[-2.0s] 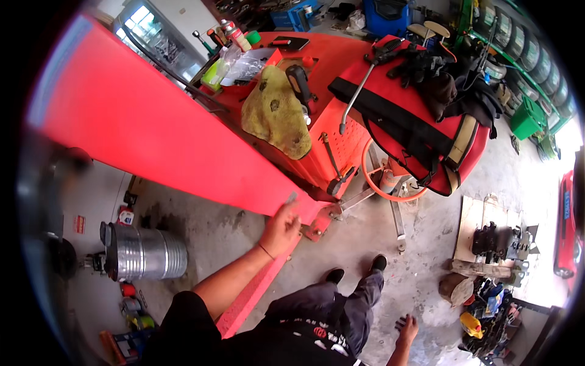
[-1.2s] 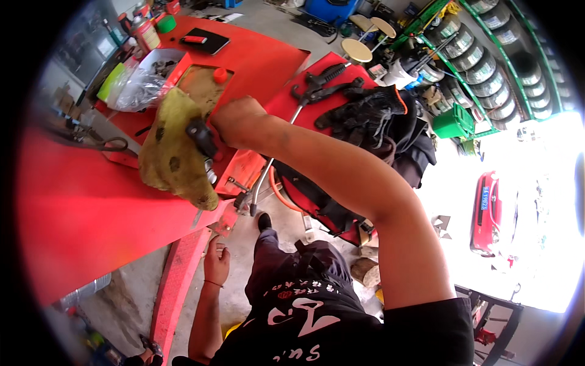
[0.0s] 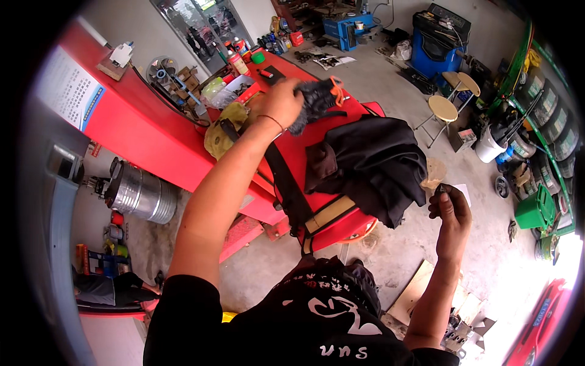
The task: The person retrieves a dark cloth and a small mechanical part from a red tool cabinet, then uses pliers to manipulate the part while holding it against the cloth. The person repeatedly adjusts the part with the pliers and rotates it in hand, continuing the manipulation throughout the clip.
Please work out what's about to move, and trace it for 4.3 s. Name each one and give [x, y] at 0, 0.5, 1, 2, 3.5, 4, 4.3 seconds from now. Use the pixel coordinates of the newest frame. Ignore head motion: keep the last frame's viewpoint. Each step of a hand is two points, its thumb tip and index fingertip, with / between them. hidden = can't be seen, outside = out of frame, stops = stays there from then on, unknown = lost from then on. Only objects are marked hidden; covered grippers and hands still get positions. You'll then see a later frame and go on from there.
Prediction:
dark brown cloth: [367, 167] [361, 165] [408, 153] [406, 215] [228, 288] [255, 304] [254, 317]
small metal part: [442, 190] [385, 172] [400, 177] [445, 192] hidden hidden [226, 304]
black work gloves with orange cuffs: [315, 97] [299, 120] stops
left hand: [301, 94]/[302, 84] [316, 157]/[320, 141] [405, 177]/[357, 159] [437, 210]/[444, 181] [230, 280]/[212, 265] [254, 281]/[230, 268] [242, 300]/[217, 287]
right hand: [444, 193]/[440, 188] [384, 175]/[384, 169] [388, 185]/[411, 163] [442, 207]/[455, 187] [224, 286]/[214, 263] [243, 283]/[235, 269] [228, 279]/[223, 279]

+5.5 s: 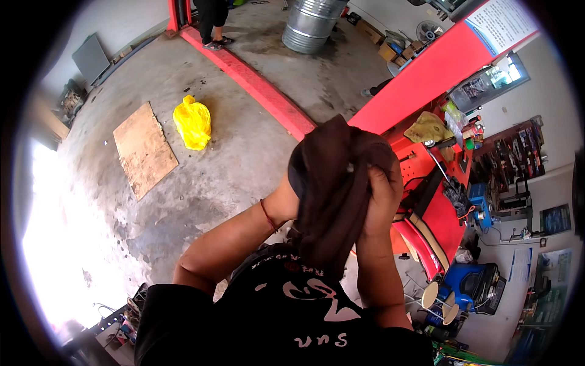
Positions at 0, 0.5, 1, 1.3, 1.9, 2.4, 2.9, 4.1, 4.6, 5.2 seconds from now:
dark brown cloth: [334, 188] [334, 200] [387, 224] [419, 234] [433, 235] [442, 239] [444, 237] [401, 221] [401, 255] [431, 304]
small metal part: [350, 167] hidden hidden hidden hidden [451, 227] hidden hidden hidden hidden
left hand: [356, 178]/[354, 141] [356, 187]/[355, 161] [416, 219]/[405, 200] [437, 226]/[429, 210] [438, 226]/[443, 209] [449, 239]/[456, 213] [453, 237]/[460, 224] [413, 214]/[414, 203] [377, 234]/[381, 224] [394, 261]/[401, 249]
right hand: [370, 166]/[371, 147] [347, 204]/[369, 174] [385, 226]/[409, 214] [417, 230]/[431, 212] [436, 233]/[443, 217] [455, 229]/[455, 213] [462, 232]/[458, 218] [408, 224]/[419, 215] [423, 260]/[429, 256] [440, 300]/[443, 288]

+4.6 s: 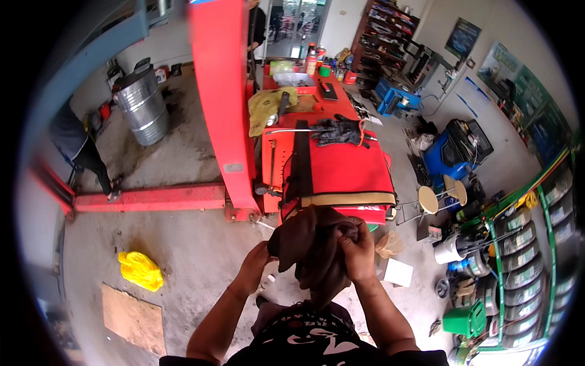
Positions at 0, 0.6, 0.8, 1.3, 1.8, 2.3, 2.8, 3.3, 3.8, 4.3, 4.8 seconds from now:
dark brown cloth: [315, 247] [400, 247] [416, 244] [412, 240] [419, 244] [429, 242] [432, 224] [434, 184] [427, 152] [398, 118] [387, 117]
left hand: [277, 254]/[279, 238] [333, 244]/[328, 228] [340, 237]/[327, 226] [402, 234]/[398, 223] [429, 239]/[432, 235] [431, 239]/[431, 225] [428, 217]/[425, 211] [434, 170]/[435, 166] [426, 142]/[422, 137] [398, 117]/[392, 116] [384, 115]/[378, 115]
right hand: [337, 232]/[342, 221] [407, 234]/[400, 220] [419, 235]/[410, 222] [427, 230]/[420, 218] [428, 239]/[434, 228] [440, 234]/[438, 228] [443, 209]/[435, 208] [442, 179]/[438, 175] [428, 143]/[425, 139] [400, 117]/[396, 112] [390, 120]/[387, 120]

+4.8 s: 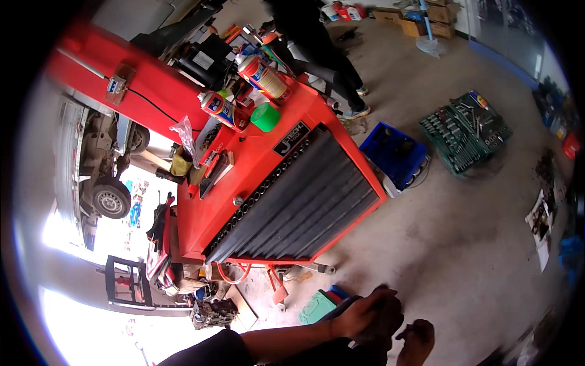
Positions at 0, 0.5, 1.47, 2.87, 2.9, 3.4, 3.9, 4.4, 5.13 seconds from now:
dark brown cloth: [382, 322] [373, 219] [447, 209] [270, 321] [271, 321] [247, 307] [258, 317] [265, 316] outside
small metal part: [404, 332] [415, 286] [418, 163] [253, 314] [253, 313] [250, 312] [246, 311] [242, 309] hidden
black drawer of sockets and ratchets: [265, 194] [265, 194] [265, 194] [267, 215] [270, 214] [267, 247] [277, 253] [270, 233] [249, 206]
left hand: [381, 313]/[393, 295] [405, 248]/[409, 233] [415, 166]/[416, 160] [253, 313]/[256, 309] [253, 314]/[257, 310] [228, 299]/[228, 291] [238, 311]/[239, 303] [243, 311]/[240, 303] outside
right hand: [411, 332]/[417, 322] [413, 247]/[417, 237] [460, 182]/[451, 186] [292, 210]/[278, 185] [293, 212]/[279, 185] [326, 254]/[314, 238] [343, 270]/[336, 253] [310, 237]/[302, 224] [333, 182]/[333, 183]

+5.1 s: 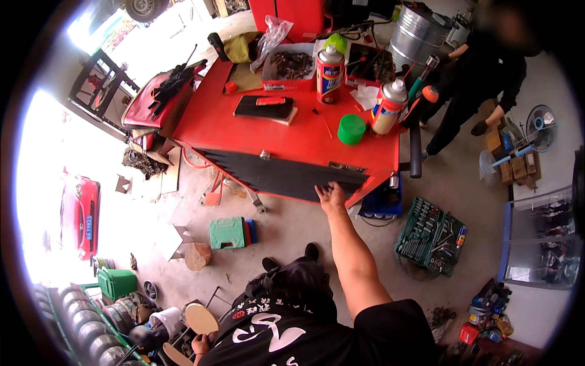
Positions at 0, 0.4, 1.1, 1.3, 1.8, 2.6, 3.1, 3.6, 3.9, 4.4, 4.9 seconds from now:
dark brown cloth: [214, 341] [207, 325] [205, 347] [207, 334] [209, 318] [212, 322] [191, 287] [172, 313] [158, 326] stops
small metal part: hidden hidden hidden hidden hidden hidden [177, 278] [158, 284] [147, 303] [142, 307] [147, 308]
black-handled pliers: hidden hidden hidden hidden [303, 196] [313, 190] [252, 237] [174, 282] [142, 313] [154, 306] [153, 311]
black drawer of pliers and screwdrivers: [285, 186] [282, 192] [286, 193] [280, 214] [254, 220] stops
left hand: [204, 332]/[204, 333] [189, 316]/[186, 314] [191, 338]/[189, 336] [193, 323]/[193, 322] [194, 308]/[193, 306] [194, 313]/[192, 311] [178, 282]/[177, 272] [156, 291]/[157, 275] [148, 311]/[148, 296] [147, 316]/[138, 300] [152, 316]/[143, 301]
right hand: [331, 181]/[330, 182] [323, 186]/[321, 186] [322, 206]/[323, 208] [314, 244]/[312, 244] [298, 253]/[301, 260] [321, 184]/[331, 190] [268, 218]/[266, 221] [201, 298]/[189, 285] [172, 331]/[170, 320] [178, 311]/[165, 299] [174, 316]/[168, 304]

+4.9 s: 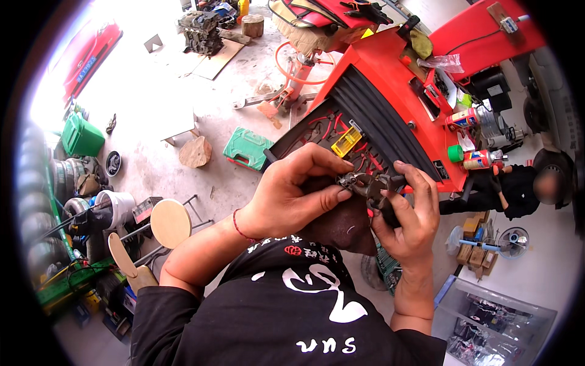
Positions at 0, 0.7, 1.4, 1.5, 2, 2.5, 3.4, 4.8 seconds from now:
dark brown cloth: [343, 222] [352, 229] [344, 216] [344, 217] [339, 221] [334, 231] [372, 184] [352, 186]
small metal part: [346, 181] [353, 188] [349, 184] [349, 184] [348, 178] [353, 206] [356, 168] hidden
black-handled pliers: [379, 190] [390, 191] [401, 197] [393, 201] [396, 188] [396, 168] [422, 147] [382, 145]
left hand: [344, 197]/[342, 168] [353, 203]/[354, 176] [342, 197]/[348, 172] [343, 197]/[346, 170] [343, 197]/[347, 166] [344, 220]/[353, 194] [352, 176]/[356, 157] [354, 169]/[363, 155]
right hand: [377, 208]/[390, 191] [385, 216]/[396, 200] [401, 222]/[417, 190] [399, 226]/[411, 183] [419, 207]/[421, 173] [420, 188]/[414, 158] [400, 178]/[390, 165] [370, 169]/[362, 167]

